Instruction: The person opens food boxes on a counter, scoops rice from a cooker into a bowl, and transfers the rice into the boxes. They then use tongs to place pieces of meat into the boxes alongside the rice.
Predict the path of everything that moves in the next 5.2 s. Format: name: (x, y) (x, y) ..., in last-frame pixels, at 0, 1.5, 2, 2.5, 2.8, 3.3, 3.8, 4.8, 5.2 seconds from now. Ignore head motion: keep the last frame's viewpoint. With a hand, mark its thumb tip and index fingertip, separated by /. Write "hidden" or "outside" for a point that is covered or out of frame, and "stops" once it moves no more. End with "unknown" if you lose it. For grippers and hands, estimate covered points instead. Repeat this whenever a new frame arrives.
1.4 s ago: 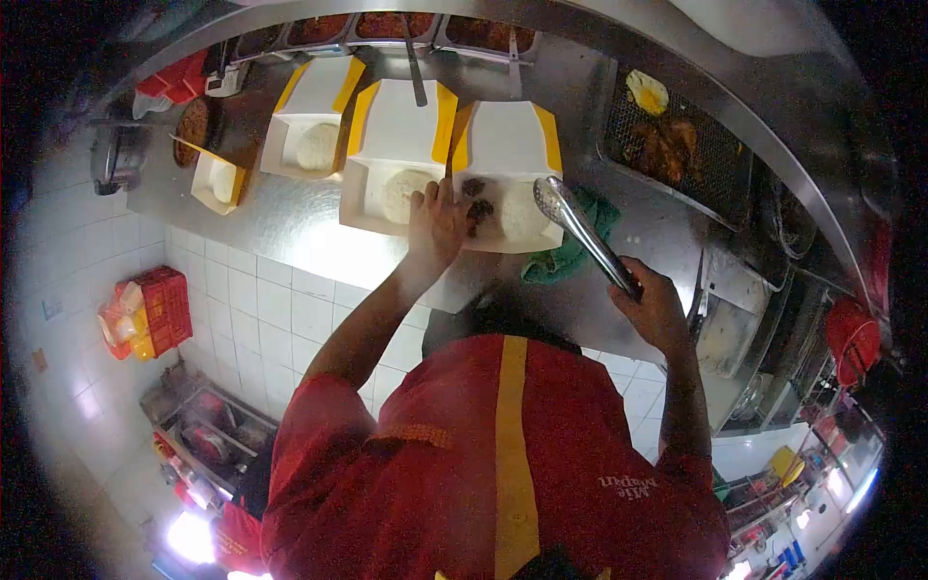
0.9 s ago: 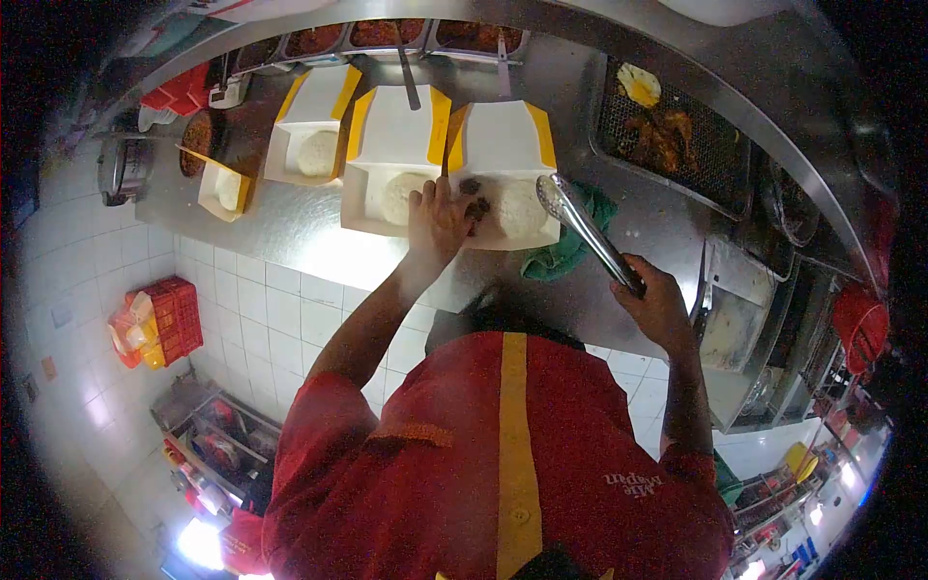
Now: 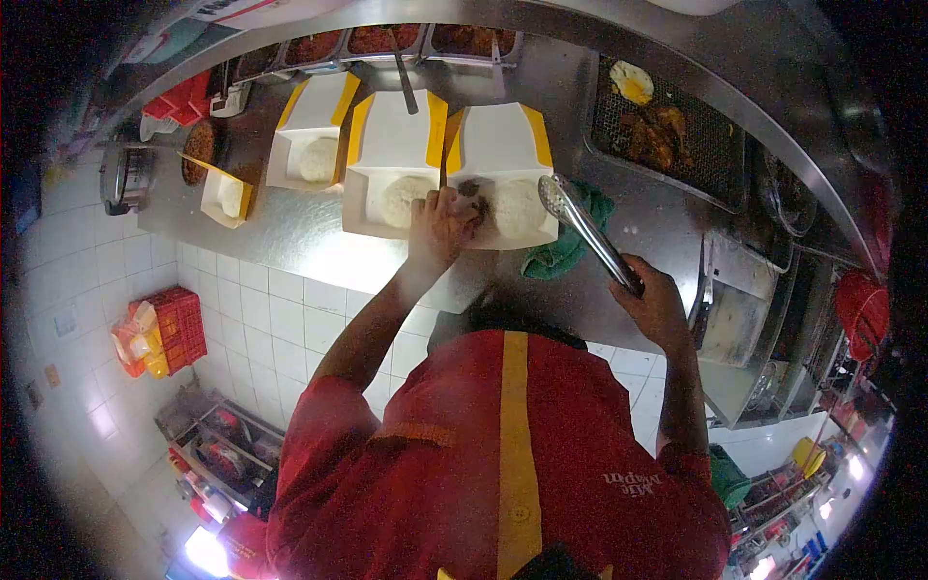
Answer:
metal tongs: (587, 233) (597, 239) (589, 239) (574, 242) (574, 242) (570, 245) (530, 249) (515, 233) (624, 208)
left hand: (469, 220)/(472, 210) (459, 211)/(454, 204) (480, 221)/(465, 199) (471, 225)/(466, 215) (470, 215)/(470, 207) (461, 215)/(466, 205) (399, 271)/(404, 269) (398, 316)/(400, 322) (405, 318)/(407, 319)
right hand: (614, 284)/(622, 255) (618, 289)/(627, 262) (613, 293)/(622, 266) (601, 291)/(608, 264) (602, 291)/(608, 264) (600, 293)/(604, 266) (572, 287)/(575, 260) (551, 274)/(555, 244) (636, 271)/(651, 240)

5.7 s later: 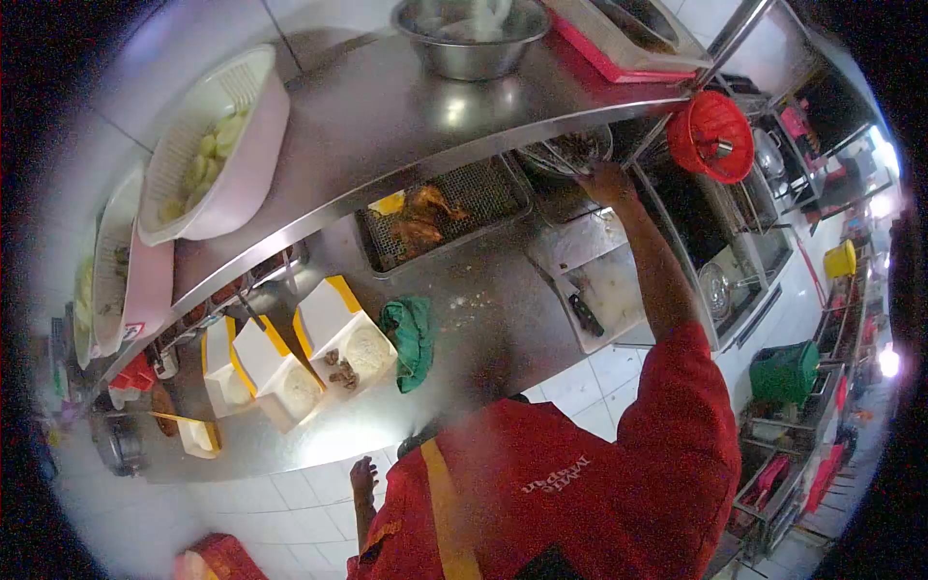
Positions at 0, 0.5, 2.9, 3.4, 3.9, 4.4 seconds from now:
metal tongs: (566, 164) (542, 181) (568, 133) (566, 154) (486, 278) (382, 374)
left hand: (366, 455)/(371, 456) (378, 459)/(378, 460) (369, 452)/(372, 459) (368, 450)/(372, 458) (382, 449)/(385, 453) (377, 473)/(385, 475)
right hand: (579, 178)/(590, 157) (553, 203)/(550, 183) (563, 149)/(571, 135) (569, 170)/(575, 159) (523, 312)/(522, 290) (417, 387)/(412, 374)

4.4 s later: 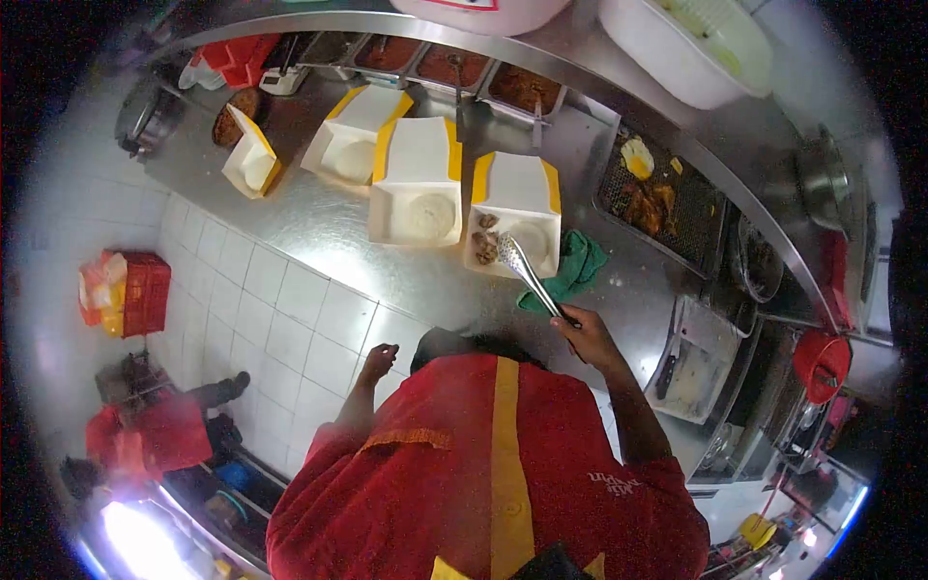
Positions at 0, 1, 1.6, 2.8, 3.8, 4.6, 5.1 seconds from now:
metal tongs: (532, 280) (574, 269) hidden (670, 297) (692, 290) (754, 274) (762, 292)
left hand: (397, 340)/(397, 347) (389, 334)/(384, 340) (415, 320)/(410, 325) (411, 338)/(409, 340) (405, 327)/(404, 334) (421, 324)/(415, 330) (424, 321)/(419, 328)
right hand: (555, 318)/(554, 303) (586, 313)/(594, 299) (748, 282)/(750, 282) (676, 338)/(685, 321) (684, 319)/(698, 315) (761, 277)/(772, 278) (767, 299)/(775, 296)

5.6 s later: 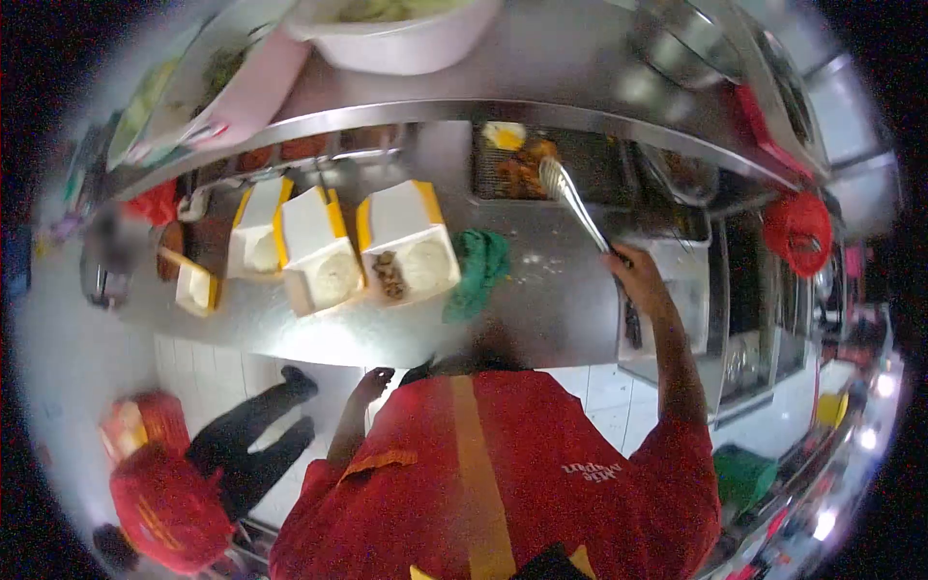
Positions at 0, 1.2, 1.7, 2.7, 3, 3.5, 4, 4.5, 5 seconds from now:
metal tongs: (580, 212) (441, 295) (444, 293) (487, 257) (638, 227) (699, 180) (699, 190) (700, 203) (699, 221)
left hand: (394, 371)/(396, 373) (387, 279)/(377, 269) (379, 284)/(372, 274) (381, 266)/(378, 257) (397, 268)/(392, 264) (399, 291)/(395, 285) (384, 297)/(383, 292) (384, 297)/(381, 292) (349, 303)/(347, 299)
right hand: (605, 256)/(605, 246) (463, 309)/(453, 315) (467, 300)/(452, 315) (505, 296)/(514, 285) (640, 267)/(647, 261) (704, 191)/(713, 191) (717, 203)/(724, 211) (712, 214)/(715, 214) (701, 233)/(711, 232)

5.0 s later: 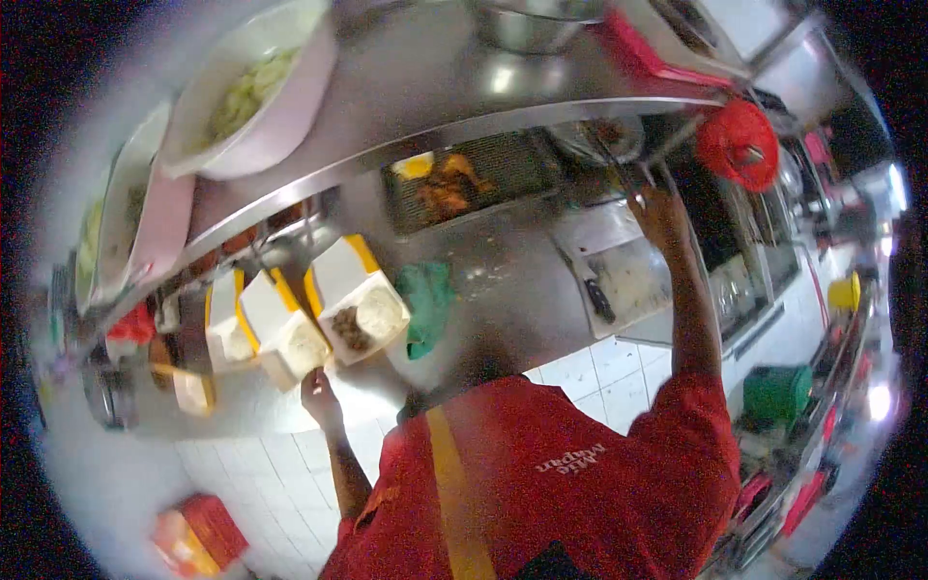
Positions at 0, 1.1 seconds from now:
metal tongs: (624, 177) (648, 181)
left hand: (320, 368)/(318, 364) (336, 356)/(336, 353)
right hand: (629, 188)/(641, 183) (643, 199)/(657, 196)

